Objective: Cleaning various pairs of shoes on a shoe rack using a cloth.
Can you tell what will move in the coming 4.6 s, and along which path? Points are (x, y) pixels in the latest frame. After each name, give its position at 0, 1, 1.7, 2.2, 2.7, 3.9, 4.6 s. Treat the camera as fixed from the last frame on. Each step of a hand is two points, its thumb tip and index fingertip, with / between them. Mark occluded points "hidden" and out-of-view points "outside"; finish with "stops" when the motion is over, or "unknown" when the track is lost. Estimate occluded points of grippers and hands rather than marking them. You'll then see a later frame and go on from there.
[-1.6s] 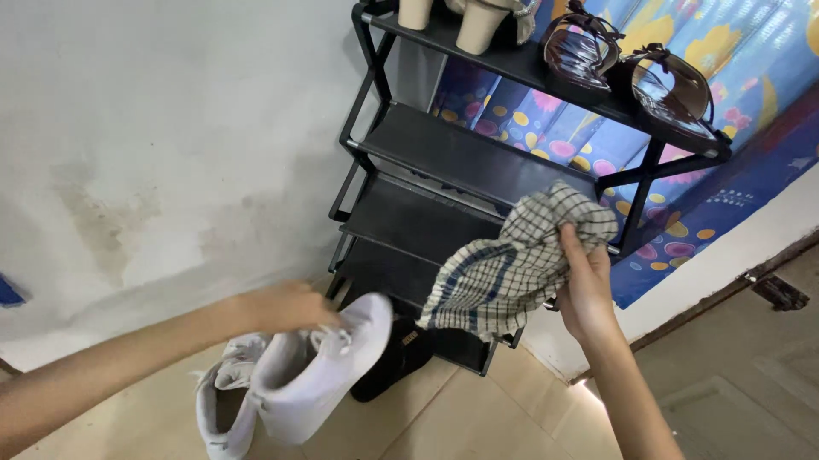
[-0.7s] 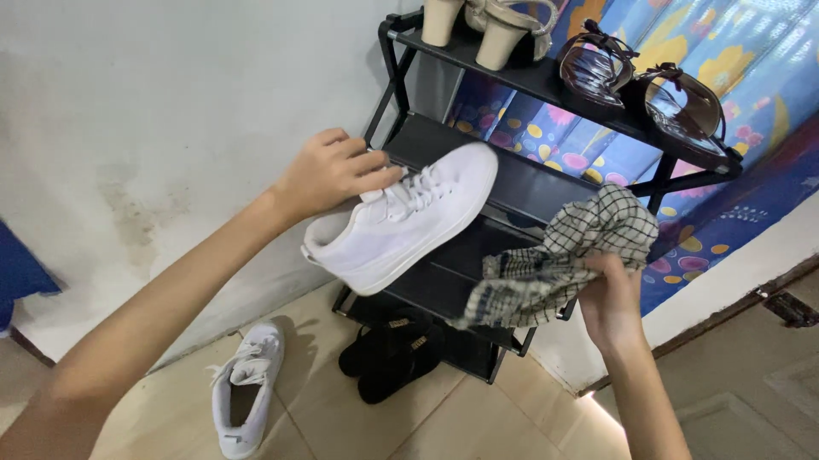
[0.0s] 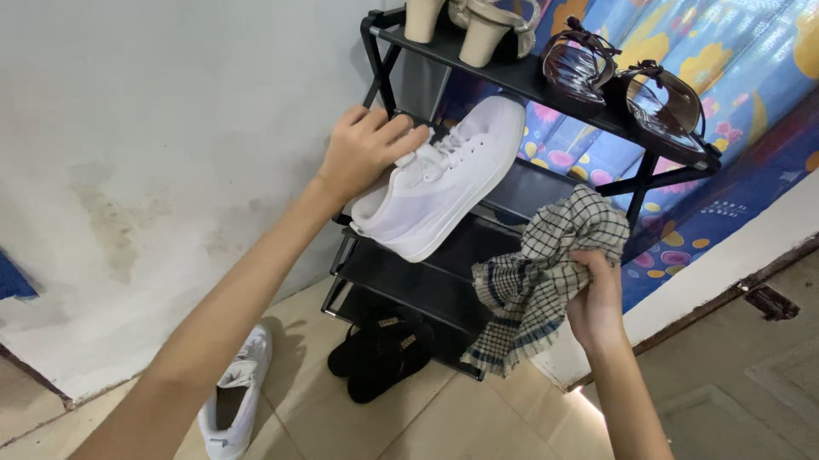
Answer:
white sneaker: (439, 181) (491, 198) (486, 189) (482, 183) (486, 185) stops
checkered cloth: (548, 271) (477, 240) (490, 233) (543, 230) (538, 207) (490, 208) (539, 219)
left hand: (405, 141)/(420, 132) (466, 151)/(485, 132) (463, 134)/(472, 140) (474, 150)/(474, 119) (499, 150)/(491, 120) (499, 151)/(491, 121) (491, 153)/(482, 122)
right hand: (580, 252)/(574, 241) (481, 264)/(465, 233) (505, 238)/(491, 214) (571, 210)/(571, 183) (554, 214)/(561, 164) (493, 245)/(473, 200) (547, 235)/(538, 180)

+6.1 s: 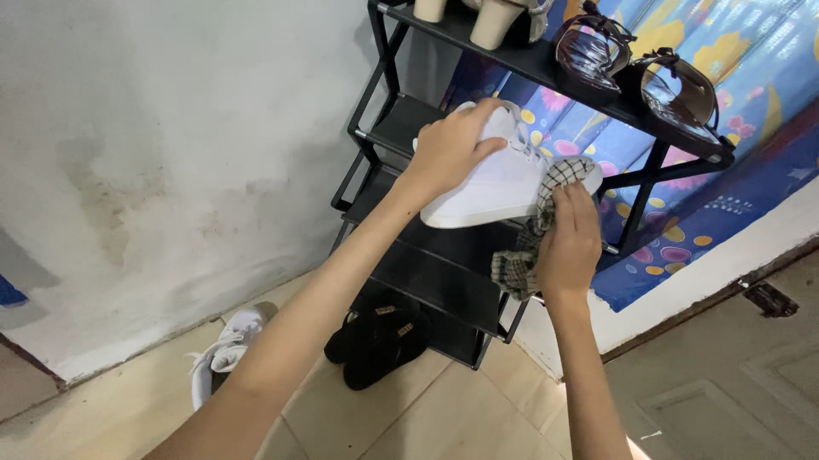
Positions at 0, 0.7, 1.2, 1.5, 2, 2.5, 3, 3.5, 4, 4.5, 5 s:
checkered cloth: (544, 217) (494, 229) (516, 222) (507, 228) (516, 221) (545, 208) (472, 219) (513, 214) (550, 228) (519, 235) (509, 232)
left hand: (505, 143)/(503, 103) (501, 139)/(498, 102) (507, 144)/(505, 102) (508, 145)/(508, 103) (509, 146)/(513, 106) (489, 140)/(482, 100) (483, 143)/(483, 104) (491, 151)/(495, 109) (504, 158)/(513, 117) (502, 154)/(511, 110) (498, 150)/(497, 107)
right hand: (561, 225)/(557, 190) (513, 234)/(504, 206) (534, 230)/(535, 191) (519, 239)/(514, 208) (531, 229)/(533, 194) (548, 222)/(545, 197) (479, 234)/(469, 207) (536, 220)/(529, 185) (560, 238)/(553, 208) (527, 248)/(520, 221) (527, 238)/(523, 207)

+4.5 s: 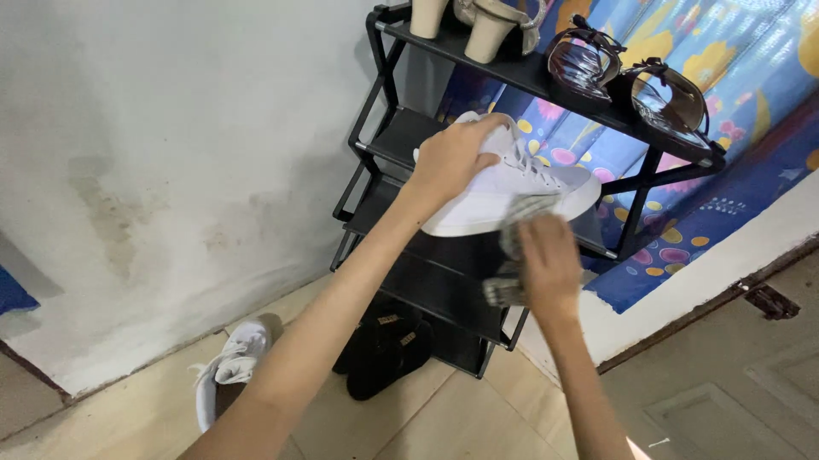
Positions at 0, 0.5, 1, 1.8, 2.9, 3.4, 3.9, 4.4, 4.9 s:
checkered cloth: (517, 240) (507, 237) (529, 226) (543, 233) (506, 240) (518, 237) (525, 241) (535, 246) (512, 240)
left hand: (499, 161)/(506, 119) (495, 157)/(492, 116) (481, 154)/(477, 118) (496, 165)/(503, 124) (503, 167)/(518, 127) (499, 167)/(515, 130) (494, 176)/(508, 136) (504, 177)/(522, 139) (497, 171)/(506, 131)
right hand: (525, 253)/(518, 227) (526, 243)/(520, 213) (545, 230)/(536, 208) (569, 223)/(556, 196) (526, 253)/(515, 222) (543, 244)/(536, 208) (543, 242)/(531, 221) (559, 246)/(547, 220) (531, 235)/(520, 211)

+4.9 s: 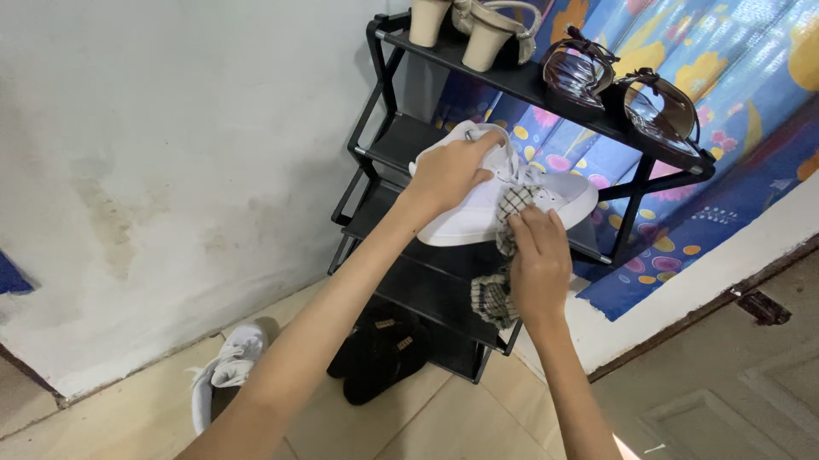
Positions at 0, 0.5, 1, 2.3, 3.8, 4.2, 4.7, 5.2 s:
checkered cloth: (507, 245) (480, 234) (548, 223) (504, 237) (500, 237) (511, 231) (491, 231) (512, 233)
left hand: (492, 177)/(502, 138) (482, 173)/(487, 133) (486, 174)/(491, 136) (475, 169)/(474, 131) (488, 173)/(489, 135) (485, 172)/(484, 135) (488, 169)/(487, 132) (494, 176)/(497, 136)
right hand: (526, 241)/(515, 217) (496, 242)/(483, 217) (566, 233)/(558, 198) (518, 238)/(506, 211) (520, 240)/(510, 201) (534, 232)/(513, 200) (511, 235)/(498, 200) (533, 236)/(527, 199)

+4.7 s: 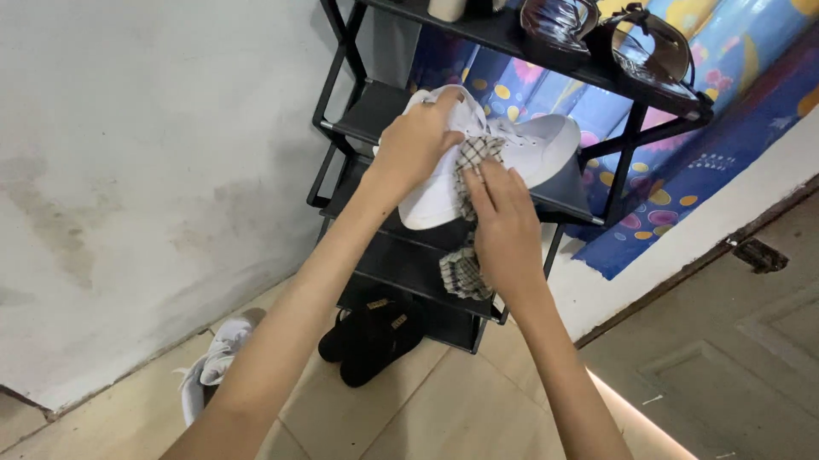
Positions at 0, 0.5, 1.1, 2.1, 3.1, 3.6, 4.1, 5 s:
checkered cloth: (470, 204) (493, 204) (511, 211) (473, 219) (485, 206) (516, 205) (517, 215) (499, 199)
left hand: (463, 136)/(458, 94) (469, 143)/(470, 98) (476, 147)/(484, 107) (457, 138)/(453, 97) (460, 136)/(448, 96) (466, 140)/(459, 97) (485, 134)/(492, 100) (458, 140)/(436, 100)
right hand: (491, 207)/(475, 170) (515, 205)/(506, 166) (531, 216)/(523, 184) (497, 230)/(482, 197) (512, 205)/(504, 167) (536, 211)/(523, 184) (542, 217)/(540, 184) (520, 202)/(506, 173)

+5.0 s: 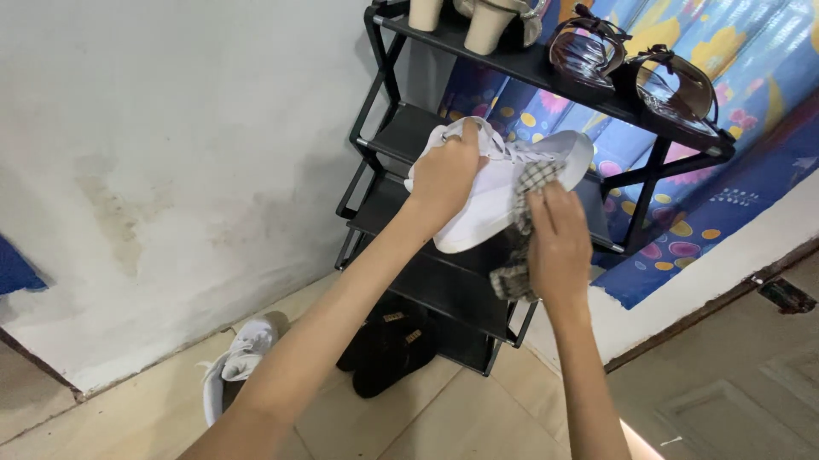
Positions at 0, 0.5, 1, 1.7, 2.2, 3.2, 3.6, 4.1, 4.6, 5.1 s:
checkered cloth: (523, 220) (487, 238) (473, 241) (495, 241) (501, 242) (500, 232) (509, 231) (539, 209) (545, 214) (483, 229)
left hand: (486, 161)/(468, 123) (491, 162)/(477, 119) (486, 160)/(473, 116) (489, 165)/(482, 125) (506, 172)/(502, 135) (480, 161)/(470, 119) (478, 162)/(465, 122) (487, 154)/(474, 118) (506, 172)/(505, 148) (491, 166)/(497, 145)
right hand: (544, 224)/(532, 195) (510, 248)/(496, 215) (495, 251)/(484, 225) (516, 243)/(502, 223) (524, 255)/(516, 222) (512, 249)/(508, 210) (529, 236)/(515, 211) (562, 217)/(558, 176) (569, 218)/(570, 183) (495, 247)/(482, 209)

